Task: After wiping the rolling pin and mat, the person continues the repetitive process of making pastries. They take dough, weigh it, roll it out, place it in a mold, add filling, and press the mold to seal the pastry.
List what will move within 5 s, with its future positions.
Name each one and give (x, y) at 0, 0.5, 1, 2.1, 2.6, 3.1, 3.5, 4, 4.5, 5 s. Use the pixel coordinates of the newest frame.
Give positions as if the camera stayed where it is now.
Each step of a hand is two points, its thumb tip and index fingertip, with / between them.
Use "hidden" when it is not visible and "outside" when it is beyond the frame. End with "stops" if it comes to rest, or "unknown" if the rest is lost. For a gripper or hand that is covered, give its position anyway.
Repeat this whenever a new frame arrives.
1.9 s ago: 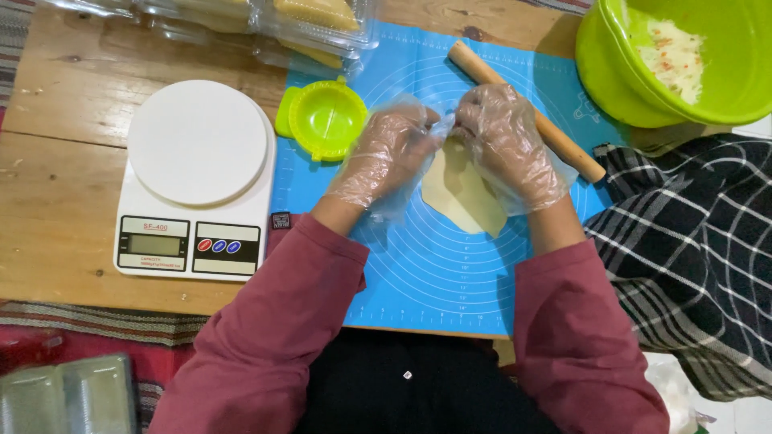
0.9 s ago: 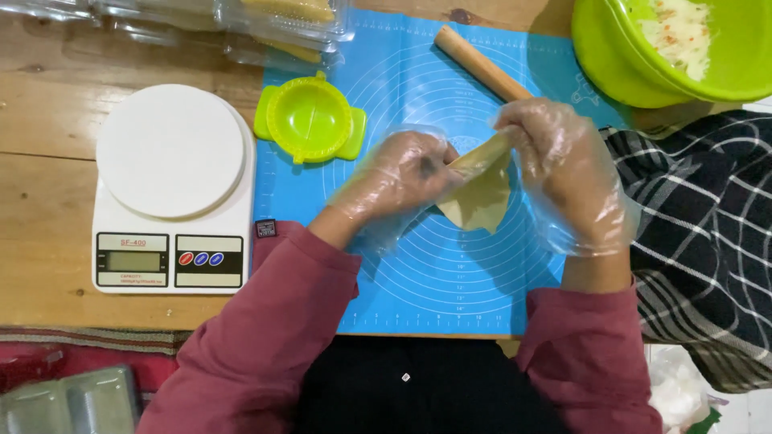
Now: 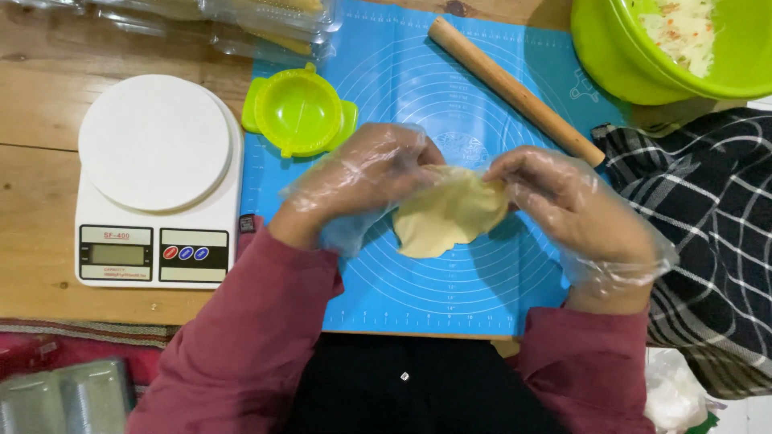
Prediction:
flat pale dough sheet: (450, 210) (450, 198) (453, 181) stops
wooden rolling pin: (516, 92) (516, 92) (516, 92) (516, 92) (519, 92) (502, 112) (480, 167) (490, 156) (488, 129) (480, 157)
left hand: (437, 178)/(440, 183) (434, 154)/(449, 150) (443, 129)/(443, 118) (436, 116)/(416, 106) (433, 117)/(409, 88) (399, 54)/(386, 38) (438, 152)/(410, 149) (419, 132)/(392, 135) (395, 94)/(389, 102) (416, 111)/(409, 100)
right hand: (506, 189)/(487, 183) (474, 180)/(491, 148) (487, 155)/(511, 131) (502, 205)/(514, 177) (510, 121)/(516, 108) (534, 146)/(529, 125) (514, 185)/(506, 165) (493, 117)/(497, 96) (472, 81)/(479, 57) (526, 124)/(564, 70)

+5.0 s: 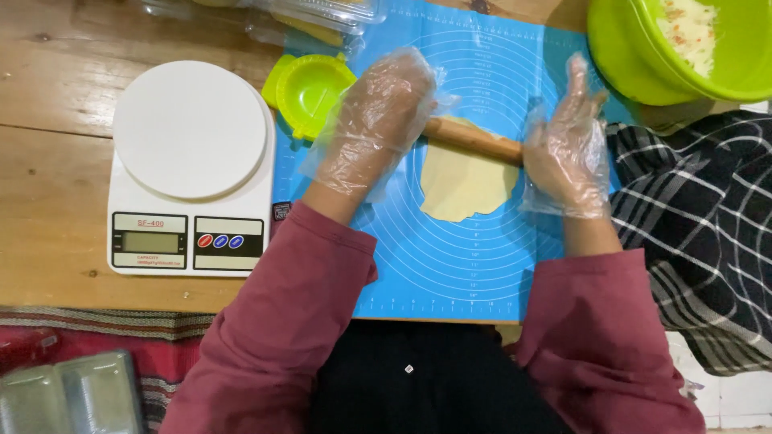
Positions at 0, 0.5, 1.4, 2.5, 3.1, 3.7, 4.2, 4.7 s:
flat pale dough sheet: (468, 171) (465, 186) (460, 174) (460, 174) (460, 174) (452, 173) (457, 177) (474, 196)
wooden rolling pin: (495, 146) (478, 183) (494, 138) (511, 104) (515, 112) stops
green plastic pastry mold: (317, 98) (317, 98) (317, 98) (323, 109) (322, 122) (357, 169) stops
left hand: (429, 98)/(424, 87) (436, 123)/(424, 115) (441, 135)/(416, 127) (370, 85)/(344, 79) (374, 154)/(369, 129) (427, 112)/(425, 112) (430, 95)/(417, 98) (461, 161)/(473, 107)
right hand: (539, 114)/(580, 61) (530, 177)/(546, 120) (572, 66)/(597, 22) (521, 106)/(515, 113) (483, 141)/(491, 137) (480, 142)/(481, 135) (484, 136)/(482, 129) (509, 158)/(504, 163)

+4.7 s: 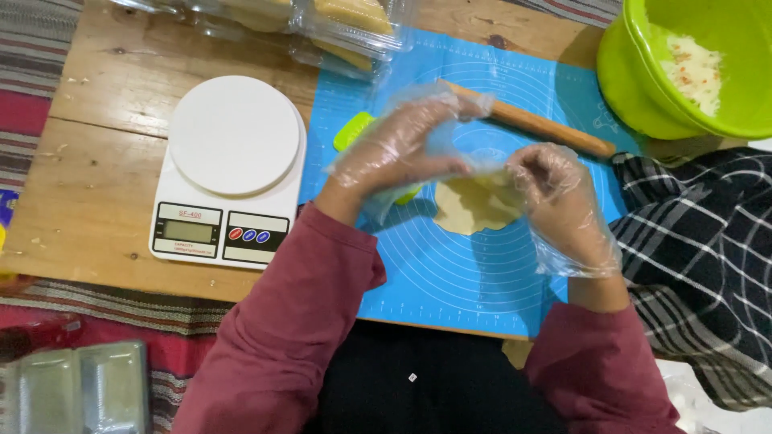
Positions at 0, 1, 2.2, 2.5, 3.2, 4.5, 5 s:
flat pale dough sheet: (479, 199) (395, 168) (396, 154) (396, 153) (393, 160) (403, 170) (410, 183)
green plastic pastry mold: (380, 157) (380, 157) (380, 157) (380, 157) (380, 157) (401, 165) (414, 174)
left hand: (468, 165)/(480, 117) (383, 121)/(373, 143) (380, 106)/(373, 110) (378, 106)/(366, 114) (380, 108)/(369, 123) (391, 120)/(377, 125) (421, 140)/(412, 143)
right hand: (513, 167)/(509, 171) (441, 127)/(437, 126) (420, 122)/(416, 108) (418, 119)/(416, 113) (441, 97)/(442, 137) (423, 220)/(432, 138) (439, 208)/(440, 127)

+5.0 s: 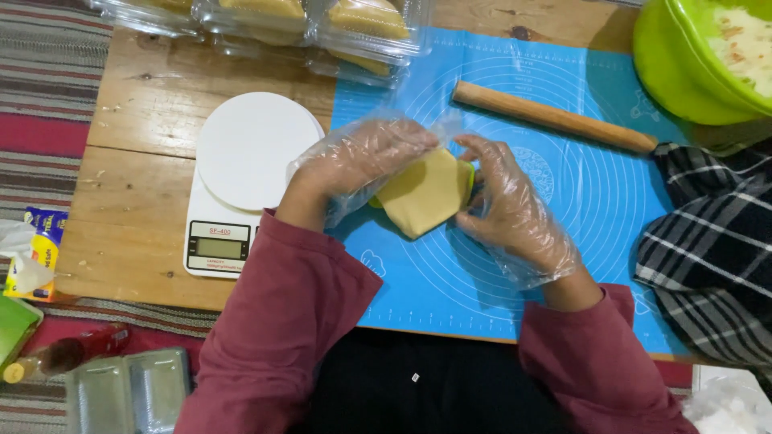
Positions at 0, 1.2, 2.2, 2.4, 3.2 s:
flat pale dough sheet: (425, 192) (476, 164) (488, 156) (501, 164) (585, 66)
green plastic pastry mold: (425, 190) (479, 163) (497, 160) (515, 169) (634, 73)
left hand: (434, 147)/(425, 148) (461, 141)/(458, 105) (464, 137)/(464, 100) (482, 145)/(486, 101) (547, 41)/(551, 39)
right hand: (457, 214)/(454, 131) (468, 197)/(526, 102) (537, 197)/(535, 101) (560, 207)/(551, 115) (757, 73)/(742, 73)

